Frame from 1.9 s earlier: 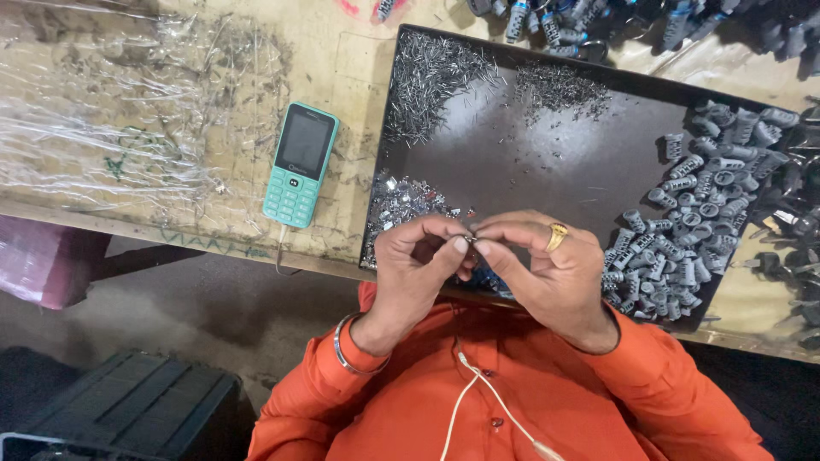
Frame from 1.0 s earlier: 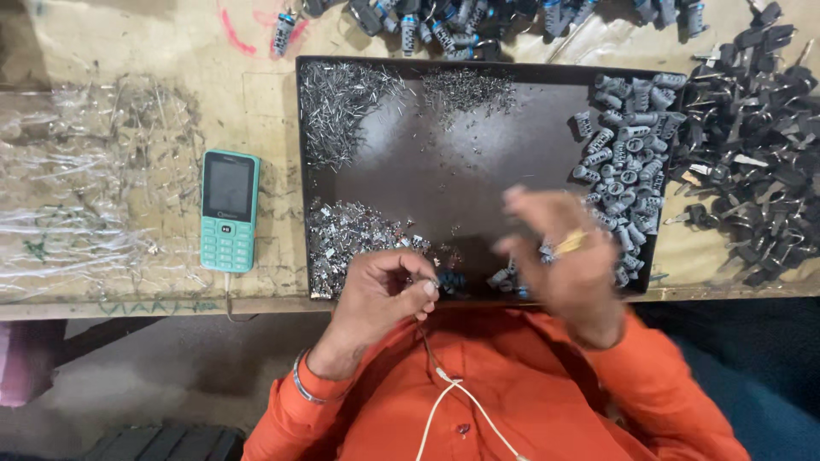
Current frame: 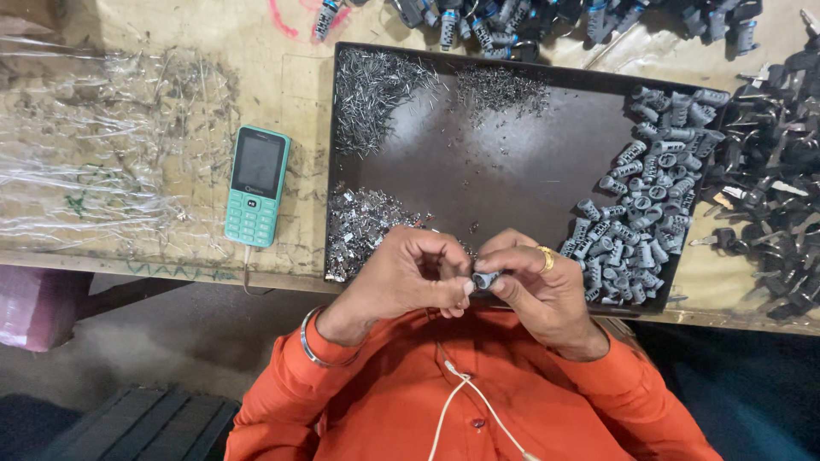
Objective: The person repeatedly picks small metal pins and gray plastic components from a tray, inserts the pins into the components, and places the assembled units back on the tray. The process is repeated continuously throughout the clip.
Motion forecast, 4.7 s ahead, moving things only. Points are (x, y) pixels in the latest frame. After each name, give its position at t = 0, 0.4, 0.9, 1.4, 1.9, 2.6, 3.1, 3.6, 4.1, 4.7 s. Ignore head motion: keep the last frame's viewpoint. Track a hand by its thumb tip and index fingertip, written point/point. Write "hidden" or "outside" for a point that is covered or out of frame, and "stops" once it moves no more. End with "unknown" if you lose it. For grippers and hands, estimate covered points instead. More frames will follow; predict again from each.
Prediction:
gray slotted lock cylinder: (484, 280) (482, 292) (487, 291) (492, 290) (484, 284) (489, 280) (464, 301) (618, 259) (742, 225) hidden
blue cylinder cap: hidden hidden hidden hidden hidden (498, 287) (480, 306) (488, 279) (758, 237) hidden
left hand: (467, 286)/(462, 284) (469, 295)/(466, 291) (464, 262)/(463, 246) (476, 286)/(472, 282) (483, 289)/(479, 281) (484, 281)/(493, 265) (483, 309)/(494, 290) (498, 282)/(493, 259) (532, 294)/(529, 242) (439, 277)/(435, 259)
right hand: (494, 283)/(485, 271) (491, 294)/(484, 282) (493, 276)/(493, 252) (494, 296)/(492, 279) (495, 290)/(503, 285) (518, 296)/(515, 286) (726, 254)/(725, 235) (516, 292)/(509, 276) (716, 262)/(722, 255) (460, 274)/(452, 268)

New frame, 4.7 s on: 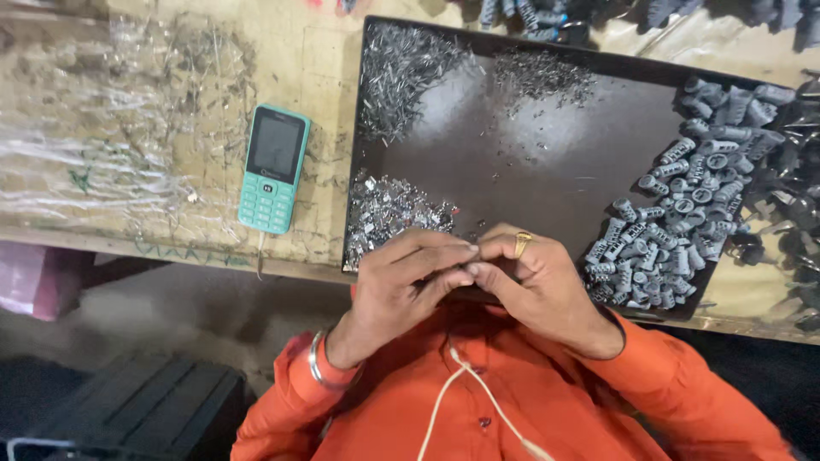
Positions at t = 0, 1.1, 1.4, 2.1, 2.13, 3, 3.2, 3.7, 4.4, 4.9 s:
small metal clip: hidden (504, 272) (475, 266) (453, 245) (455, 246) (467, 258) (466, 264) (482, 259) (490, 290) (506, 281)
left hand: (462, 275)/(460, 257) (501, 264)/(506, 269) (477, 262)/(478, 269) (451, 246)/(444, 242) (453, 247)/(447, 244) (465, 256)/(464, 258) (462, 264)/(461, 265) (474, 261)/(473, 258) (485, 290)/(483, 290) (502, 285)/(496, 281)
right hand: (481, 271)/(473, 264) (522, 269)/(522, 263) (490, 226)/(467, 204) (457, 238)/(447, 220) (464, 235)/(455, 220) (488, 194)/(496, 181) (448, 92)/(460, 91) (495, 265)/(504, 256) (615, 194)/(638, 167) (527, 283)/(522, 265)

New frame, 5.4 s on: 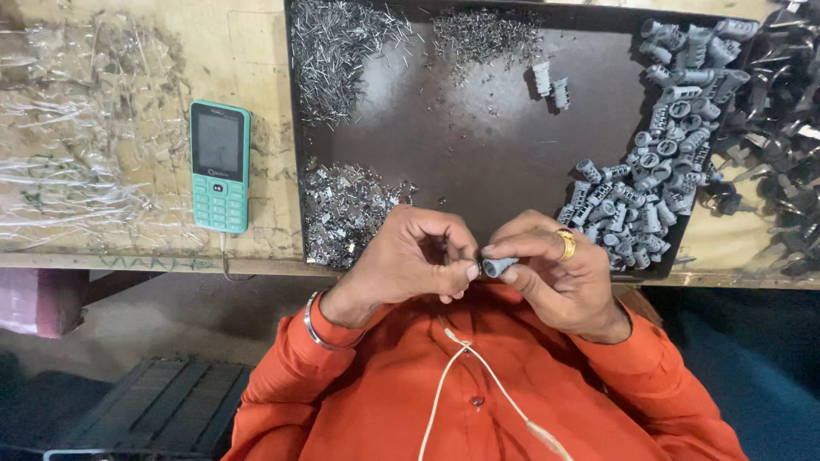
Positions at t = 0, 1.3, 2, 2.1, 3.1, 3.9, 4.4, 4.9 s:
gray slotted lock cylinder: hidden hidden hidden hidden hidden (443, 245) (436, 213) (467, 200)
gray slotted lock cylinder: (498, 266) (486, 250) (464, 236) (463, 230) (443, 280) (456, 255) (463, 241) hidden
blue cylinder cap: hidden hidden hidden hidden hidden (456, 240) (448, 210) (467, 210)
blue cylinder cap: hidden hidden (500, 218) (502, 226) (463, 281) (471, 253) (475, 237) hidden
black-headed keys on a ring: (724, 201) (724, 201) (724, 201) (724, 201) hidden (483, 237) (481, 213) (485, 227)
left hand: (474, 270)/(466, 269) (487, 258)/(484, 239) (464, 243)/(468, 223) (462, 236)/(466, 218) (463, 289)/(472, 267) (485, 259)/(480, 246) (452, 238)/(441, 204) (481, 246)/(484, 239)
right hand: (500, 271)/(492, 255) (497, 253)/(489, 252) (515, 226)/(508, 217) (513, 236)/(510, 222) (744, 200)/(770, 167) (510, 257)/(523, 247) (508, 224)/(514, 212) (501, 244)/(509, 239)

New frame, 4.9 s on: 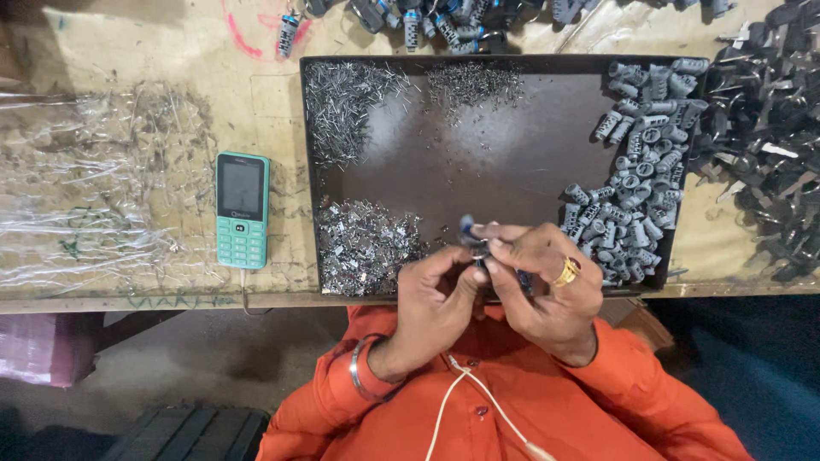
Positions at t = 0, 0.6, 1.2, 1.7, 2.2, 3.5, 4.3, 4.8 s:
small metal clip: hidden hidden hidden hidden (460, 278) (467, 285) (423, 260) hidden
left hand: (484, 269)/(486, 263) (400, 274)/(393, 258) (410, 261)/(414, 236) (425, 268)/(426, 251) (453, 279)/(461, 282) (459, 282)/(467, 281) (422, 264)/(421, 257) (405, 244)/(404, 246)
right hand: (503, 265)/(510, 260) (436, 259)/(427, 250) (508, 172)/(513, 169) (466, 257)/(464, 254) (465, 272)/(470, 273) (483, 283)/(477, 276) (390, 132)/(397, 125) (456, 250)/(448, 237)

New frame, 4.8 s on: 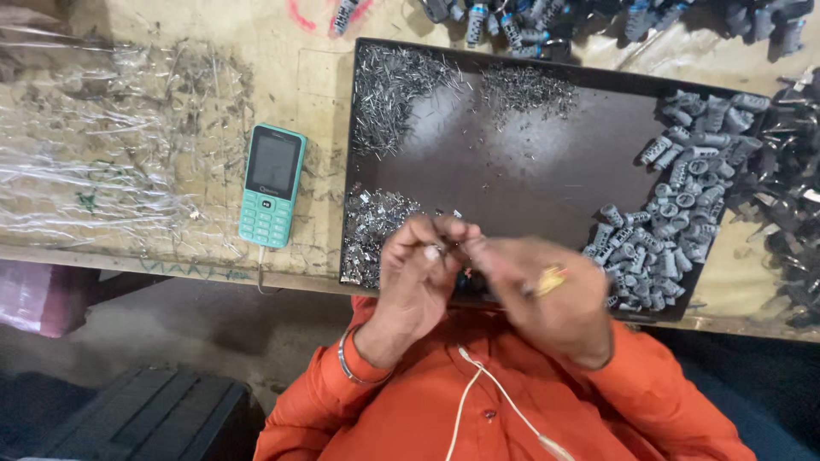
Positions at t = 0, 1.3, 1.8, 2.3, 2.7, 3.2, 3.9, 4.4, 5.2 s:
gray slotted lock cylinder: hidden hidden hidden hidden hidden hidden hidden (542, 253) (525, 293)
small metal clip: hidden (498, 262) (500, 263) (477, 254) (495, 249) (509, 264) (498, 292) (505, 274) hidden
left hand: (433, 243)/(431, 244) (488, 258)/(495, 261) (493, 260)/(497, 265) (475, 247)/(484, 259) (490, 251)/(494, 252) (501, 264)/(496, 266) (494, 293)/(496, 289) (504, 277)/(500, 274) (495, 301)/(492, 296)
right hand: (487, 256)/(483, 243) (522, 268)/(513, 259) (560, 234)/(555, 219) (485, 285)/(486, 265) (540, 264)/(553, 265) (522, 265)/(530, 258) (503, 306)/(516, 290) (537, 268)/(532, 247) (532, 300)/(523, 287)

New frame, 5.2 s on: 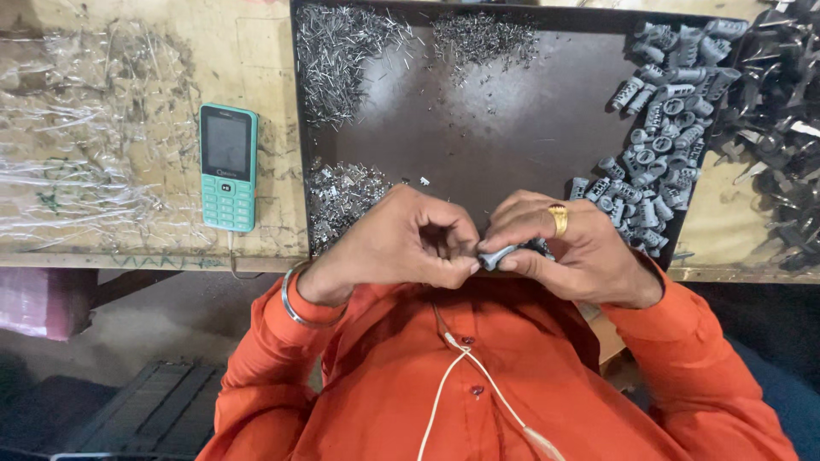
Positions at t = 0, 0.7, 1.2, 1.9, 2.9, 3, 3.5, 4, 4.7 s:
gray slotted lock cylinder: (497, 256) (486, 217) (437, 249) (488, 244) (477, 244) hidden hidden hidden hidden
blue cylinder cap: hidden hidden (477, 241) (496, 250) (487, 243) (488, 248) (725, 169) hidden hidden
black-headed keys on a ring: hidden hidden hidden hidden (532, 217) (510, 229) (760, 181) (716, 173) (716, 173)
left hand: (468, 267)/(464, 261) (469, 236)/(470, 220) (430, 253)/(436, 238) (483, 256)/(491, 236) (496, 256)/(492, 234) (491, 251)/(483, 230) (377, 203)/(451, 154) (422, 213)/(409, 181) (433, 221)/(440, 210)
right hand: (505, 262)/(494, 249) (498, 228)/(495, 225) (483, 242)/(471, 227) (506, 261)/(514, 252) (523, 227)/(563, 207) (508, 233)/(523, 224) (768, 153)/(767, 144) (444, 214)/(441, 210) (514, 179)/(513, 164)

